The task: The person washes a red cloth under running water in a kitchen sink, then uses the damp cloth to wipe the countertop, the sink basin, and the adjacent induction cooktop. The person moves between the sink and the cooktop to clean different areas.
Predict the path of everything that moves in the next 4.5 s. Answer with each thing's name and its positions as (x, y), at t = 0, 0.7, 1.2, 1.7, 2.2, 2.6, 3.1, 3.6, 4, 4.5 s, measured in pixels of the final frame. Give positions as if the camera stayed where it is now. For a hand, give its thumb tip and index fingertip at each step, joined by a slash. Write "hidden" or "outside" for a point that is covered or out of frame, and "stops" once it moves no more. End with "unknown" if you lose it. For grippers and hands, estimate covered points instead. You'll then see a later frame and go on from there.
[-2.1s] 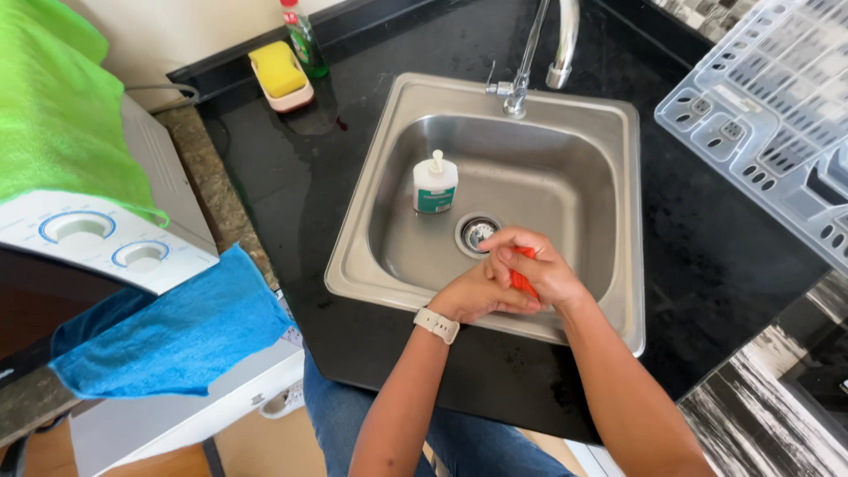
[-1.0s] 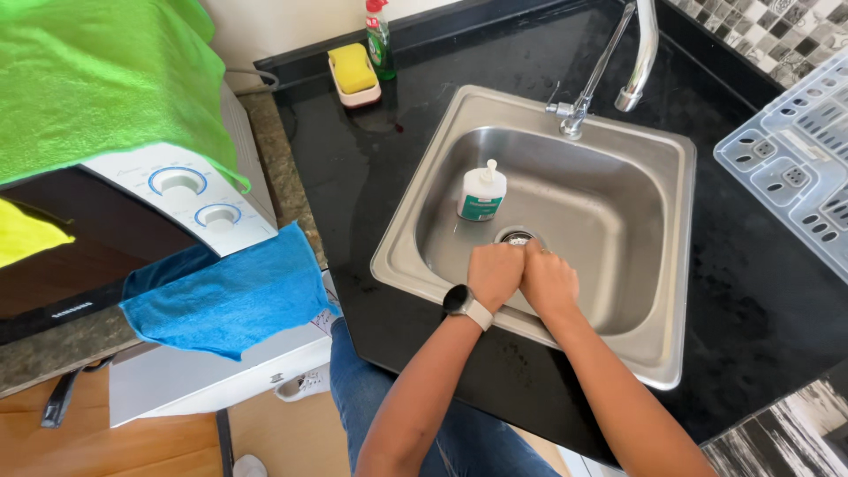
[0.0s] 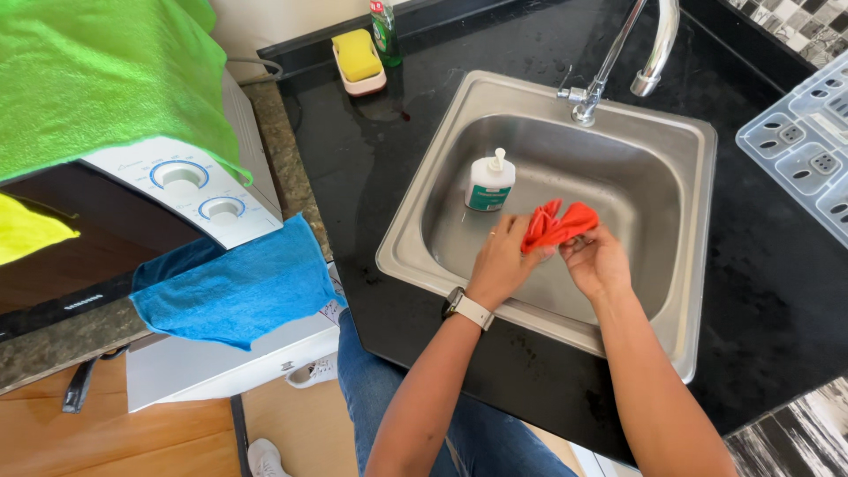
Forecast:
red cloth: (558, 227) (574, 228) (519, 257) (537, 244) (571, 258) (545, 254) (571, 252) (598, 251) (558, 241) (578, 250)
left hand: (549, 250)/(532, 222) (519, 227)/(522, 222) (574, 217)/(593, 218) (512, 204)/(536, 223) (521, 208)/(567, 226) (529, 210)/(537, 220) (620, 286)/(624, 307) (598, 285)/(596, 206) (564, 273)/(556, 272) (579, 237)/(578, 235)
right hand: (580, 231)/(588, 229) (617, 226)/(624, 221) (539, 261)/(539, 233) (527, 270)/(536, 252) (576, 221)/(589, 220) (537, 247)/(542, 243) (580, 227)/(584, 222) (616, 203)/(606, 205) (565, 257)/(544, 236) (615, 215)/(611, 226)

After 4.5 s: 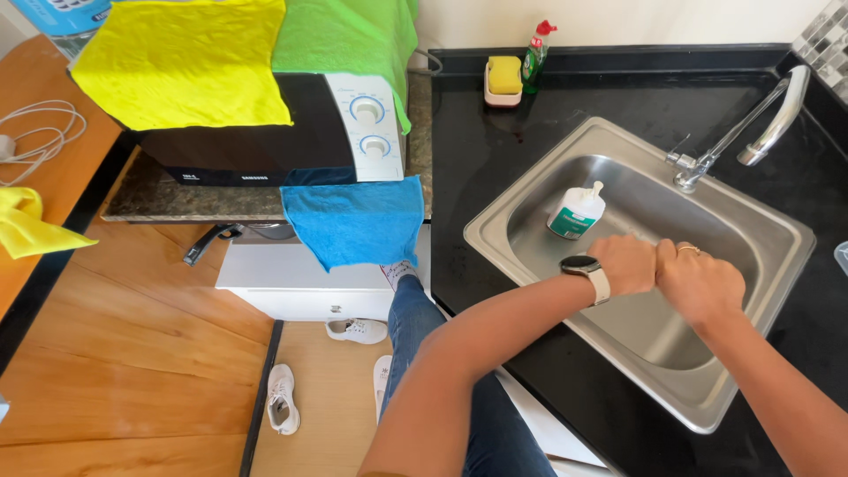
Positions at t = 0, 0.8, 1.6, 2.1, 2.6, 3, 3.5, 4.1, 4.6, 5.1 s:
red cloth: (641, 275) (661, 300) (678, 272) hidden hidden hidden (647, 310) (647, 334) (554, 255) (557, 180)
left hand: (645, 268)/(645, 270) (673, 252)/(666, 266) (670, 287)/(657, 286) (636, 262)/(627, 268) (620, 269)/(621, 275) (626, 284)/(622, 286) (624, 302)/(622, 297) (623, 342)/(608, 342) (505, 245)/(493, 252) (450, 165)/(453, 176)
right hand: (686, 267)/(679, 273) (645, 300)/(661, 297) (672, 299)/(668, 258) (659, 268)/(659, 278) (596, 297)/(593, 289) (586, 310)/(590, 305) (654, 311)/(669, 305) (652, 322)/(664, 321) (614, 253)/(617, 248) (659, 119)/(657, 119)

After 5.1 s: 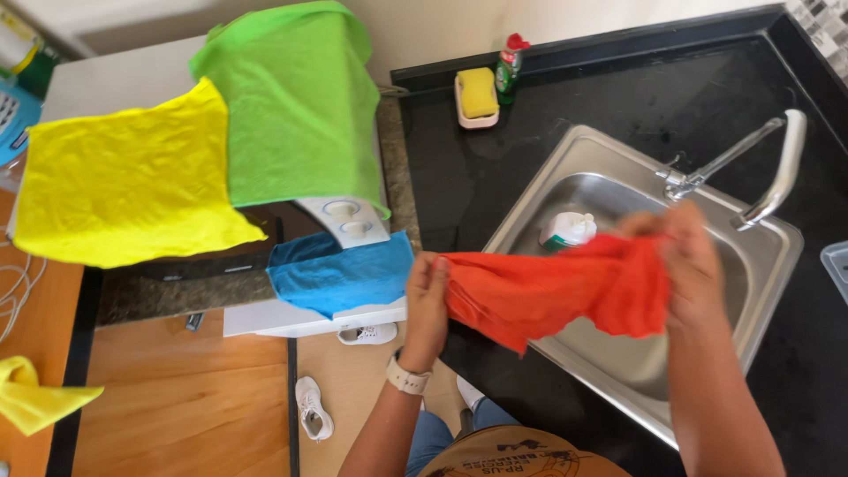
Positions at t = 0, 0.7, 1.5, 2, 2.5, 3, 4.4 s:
red cloth: (556, 289) (494, 196) (477, 263) (490, 311) (386, 372) (509, 332) (530, 369)
left hand: (444, 260)/(448, 267) (391, 309)/(394, 311) (421, 308)/(410, 282) (435, 326)/(430, 322) (374, 357)/(373, 353) (425, 301)/(422, 294) (431, 349)/(431, 348)
right hand: (655, 239)/(653, 238) (459, 198)/(468, 169) (463, 278)/(452, 267) (532, 293)/(516, 278) (438, 345)/(426, 339) (576, 314)/(588, 321) outside/(572, 474)

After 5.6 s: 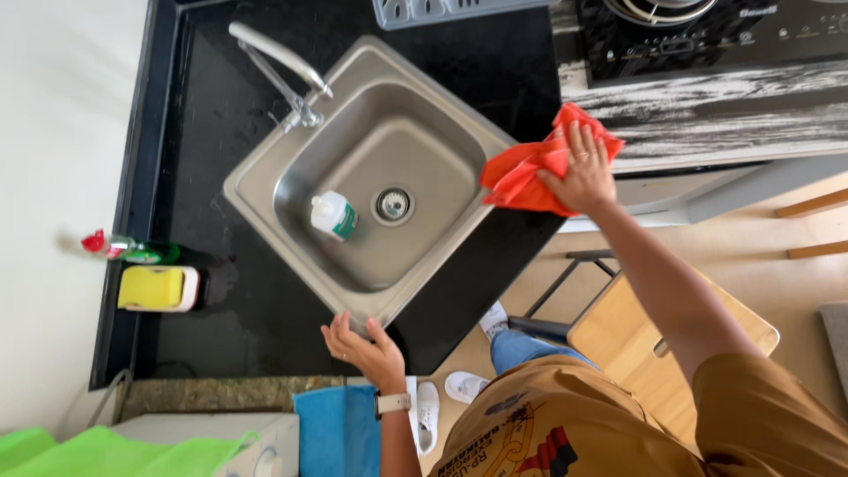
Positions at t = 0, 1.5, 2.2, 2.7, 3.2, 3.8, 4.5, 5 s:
red cloth: (546, 170) (554, 143) (514, 157) (560, 140) (756, 104) (633, 131) (699, 118) outside
left hand: (370, 321)/(347, 315) (376, 321)/(369, 317) (387, 313)/(371, 308) (479, 229)/(463, 225) (493, 209)/(474, 200) (508, 196)/(472, 193) (515, 179)/(480, 170) (747, 120)/(736, 113)
right hand: (531, 178)/(554, 130) (537, 139)/(574, 107) (483, 171)/(518, 129) (559, 143)/(561, 103) (773, 80)/(793, 58) (597, 124)/(617, 88) (673, 115)/(670, 82) outside

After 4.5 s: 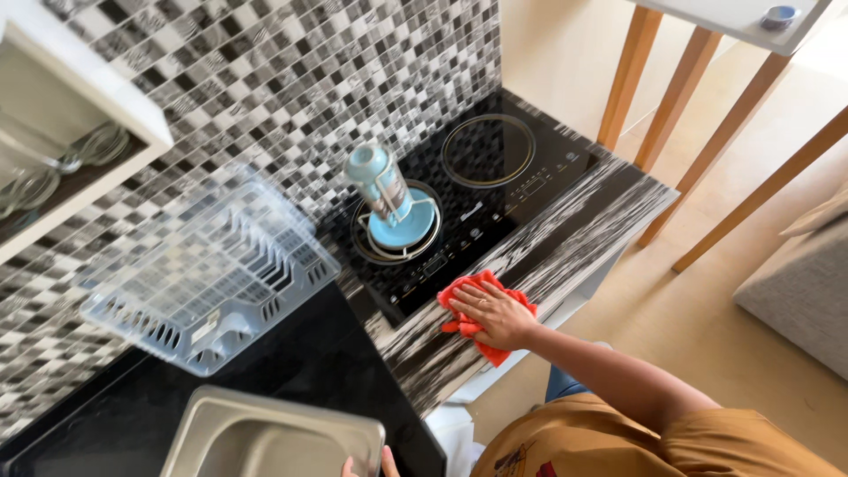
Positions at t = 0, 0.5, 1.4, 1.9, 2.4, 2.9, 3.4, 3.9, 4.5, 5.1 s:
red cloth: (485, 315) (636, 189) (629, 175) (630, 175) (633, 186) (643, 178) (582, 151) (616, 191) (588, 184) (537, 138)
left hand: (384, 443)/(349, 457) (518, 297)/(508, 294) (574, 250)/(552, 247) (574, 244)/(556, 244) (577, 246)/(548, 242) (576, 251)/(546, 247) (578, 247)/(549, 247) (574, 248)/(541, 245) (566, 259)/(533, 255) (572, 259)/(535, 257)
right hand: (464, 328)/(448, 299) (614, 189)/(612, 163) (619, 151)/(624, 170) (621, 155)/(627, 159) (628, 182)/(616, 153) (650, 189)/(636, 169) (574, 142)/(559, 130) (603, 181)/(598, 173) (583, 166)/(577, 162) (529, 126)/(537, 136)

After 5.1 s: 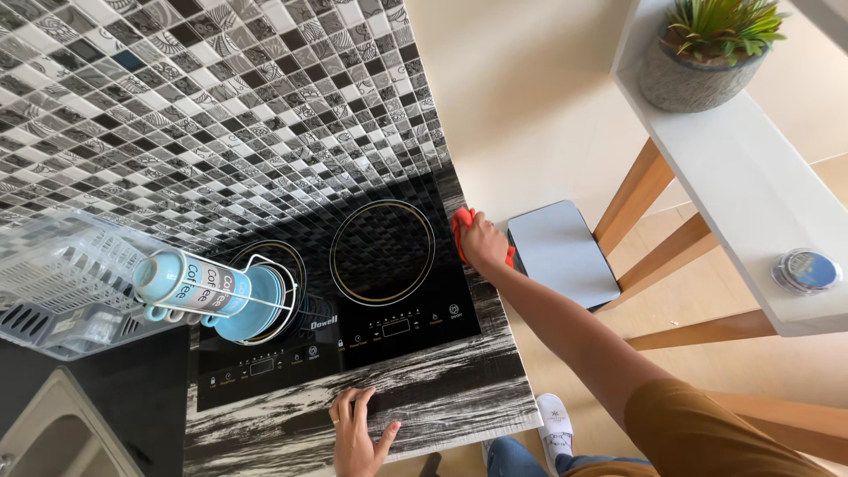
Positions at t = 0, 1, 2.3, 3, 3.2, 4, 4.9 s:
red cloth: (472, 236) (470, 227) (564, 432) (428, 396) (500, 405) (352, 417) (462, 393)
left hand: (396, 421)/(374, 390) (395, 421)/(372, 388) (390, 405)/(375, 392) (424, 425)/(449, 385) (550, 402)/(537, 359) (368, 386)/(344, 376) outside
right hand: (465, 219)/(475, 231) (460, 211)/(474, 219) (554, 426)/(549, 405) (573, 437)/(557, 380) (608, 413)/(590, 373) (625, 420)/(607, 394) (442, 407)/(449, 355)

